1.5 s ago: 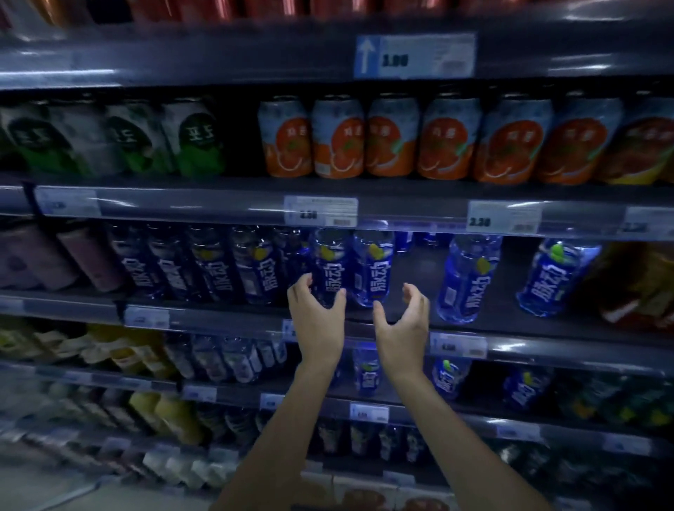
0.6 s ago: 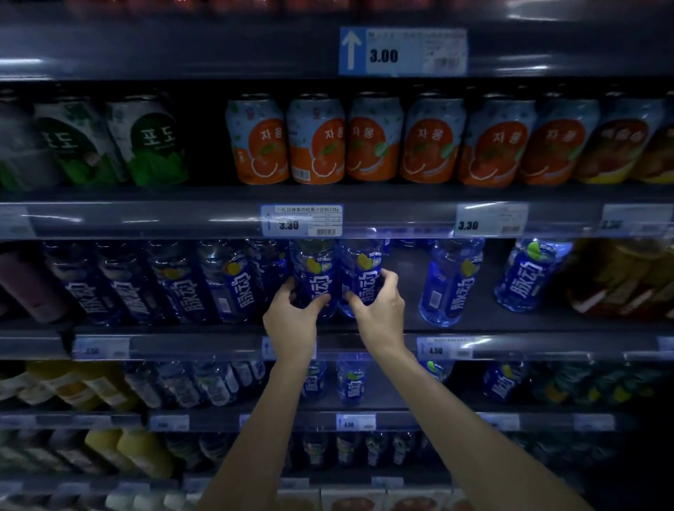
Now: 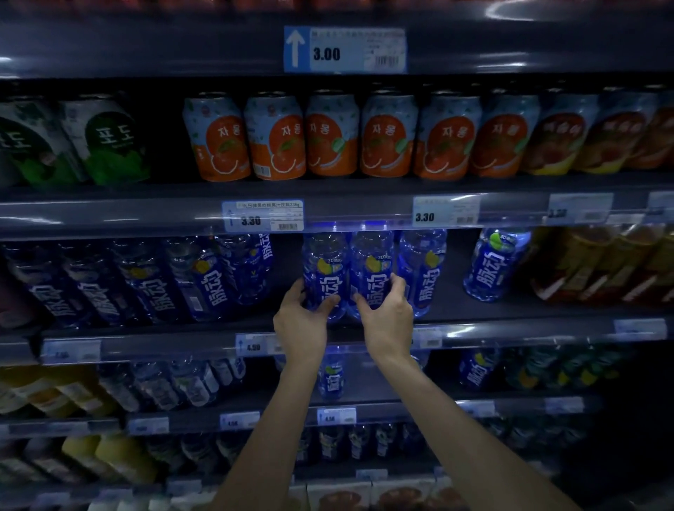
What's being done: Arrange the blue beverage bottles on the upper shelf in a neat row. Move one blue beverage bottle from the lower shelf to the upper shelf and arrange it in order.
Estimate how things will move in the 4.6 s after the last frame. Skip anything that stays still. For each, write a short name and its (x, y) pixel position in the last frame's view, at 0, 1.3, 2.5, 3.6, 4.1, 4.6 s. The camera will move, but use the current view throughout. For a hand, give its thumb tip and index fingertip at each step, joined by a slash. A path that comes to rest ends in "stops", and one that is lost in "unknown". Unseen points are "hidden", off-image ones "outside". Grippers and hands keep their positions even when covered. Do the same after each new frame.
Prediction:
blue bottle with green lime label: (494, 263) (494, 263) (501, 260) (506, 264) (511, 262) (499, 263)
left hand: (337, 292)/(313, 280) (335, 295)/(307, 278) (481, 324)/(459, 299) (492, 329)/(463, 311) (430, 354)/(400, 333) (385, 368)/(360, 346)
right hand: (357, 291)/(391, 274) (399, 284)/(425, 278) (486, 276)/(521, 259) (486, 275)/(519, 257) (485, 281)/(520, 266) (474, 290)/(512, 268)

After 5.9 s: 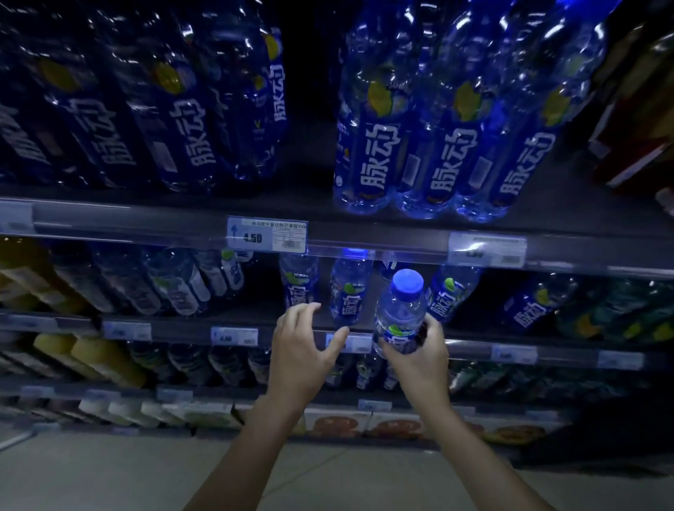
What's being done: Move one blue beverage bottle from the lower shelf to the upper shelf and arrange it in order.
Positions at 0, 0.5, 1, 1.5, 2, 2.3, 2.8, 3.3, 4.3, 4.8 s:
blue bottle with green lime label: (400, 314) (401, 288) (403, 288) (404, 286) (404, 286) (404, 286) (402, 288) (395, 289) stops
blue bottle with green lime label: (299, 281) (299, 281) (299, 281) (300, 280) (310, 283) stops
left hand: (344, 327)/(318, 303) (322, 319)/(303, 303) (308, 297)/(271, 276) (306, 295)/(283, 272) (314, 302)/(297, 287) (316, 305)/(299, 289) (316, 313)/(297, 308) (349, 350)/(330, 319) (426, 360)/(404, 324) (425, 360)/(403, 325)
right hand: (377, 340)/(411, 312) (381, 306)/(414, 284) (388, 306)/(423, 292) (336, 308)/(370, 288) (338, 309)/(363, 297) (340, 311)/(362, 298) (379, 303)/(419, 289) (376, 310)/(404, 291) (440, 304)/(474, 291) (435, 301)/(464, 287)

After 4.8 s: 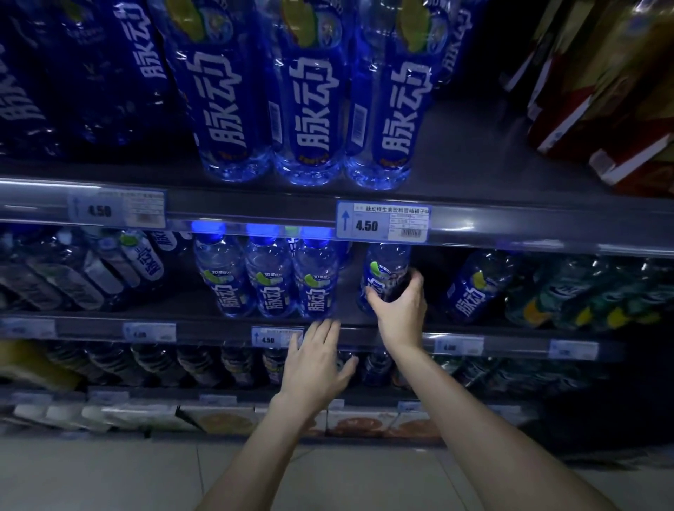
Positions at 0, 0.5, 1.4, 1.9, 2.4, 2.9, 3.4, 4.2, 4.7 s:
blue bottle with green lime label: (384, 275) (370, 279) stops
blue bottle with yellow fruit label: (478, 284) (478, 284) (481, 288) (478, 286) (454, 283) (449, 297) (470, 299) (521, 132) (507, 111)
left hand: (355, 353)/(335, 316) (355, 355)/(338, 316) (426, 354)/(407, 316) (436, 346)/(404, 321) (431, 356)/(407, 326) (408, 355)/(383, 320) (404, 346)/(380, 295) (404, 268)/(377, 188) (405, 248)/(385, 172)
right hand: (368, 288)/(401, 272) (359, 300)/(384, 274) (452, 306)/(485, 299) (458, 294)/(493, 284) (434, 300)/(458, 283) (422, 312)/(448, 298) (432, 327)/(472, 302) (485, 177)/(533, 138) (487, 124)/(521, 96)

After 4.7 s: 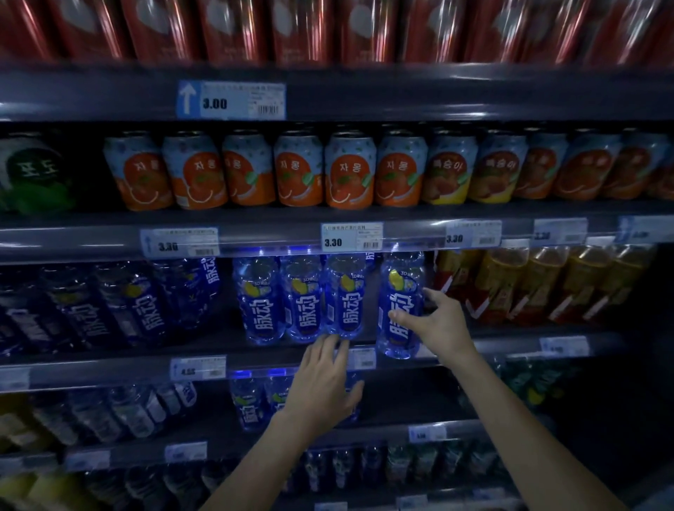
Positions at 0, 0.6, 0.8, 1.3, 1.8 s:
blue bottle with yellow fruit label: (400, 302) (392, 293) stops
left hand: (362, 377)/(347, 334) (361, 373)/(351, 336) (354, 370)/(345, 335) (336, 369)/(329, 338) (339, 368)/(332, 336)
right hand: (389, 315)/(406, 295) (379, 306)/(395, 282) (377, 307)/(398, 281) (372, 301)/(403, 278) (371, 301)/(396, 283)

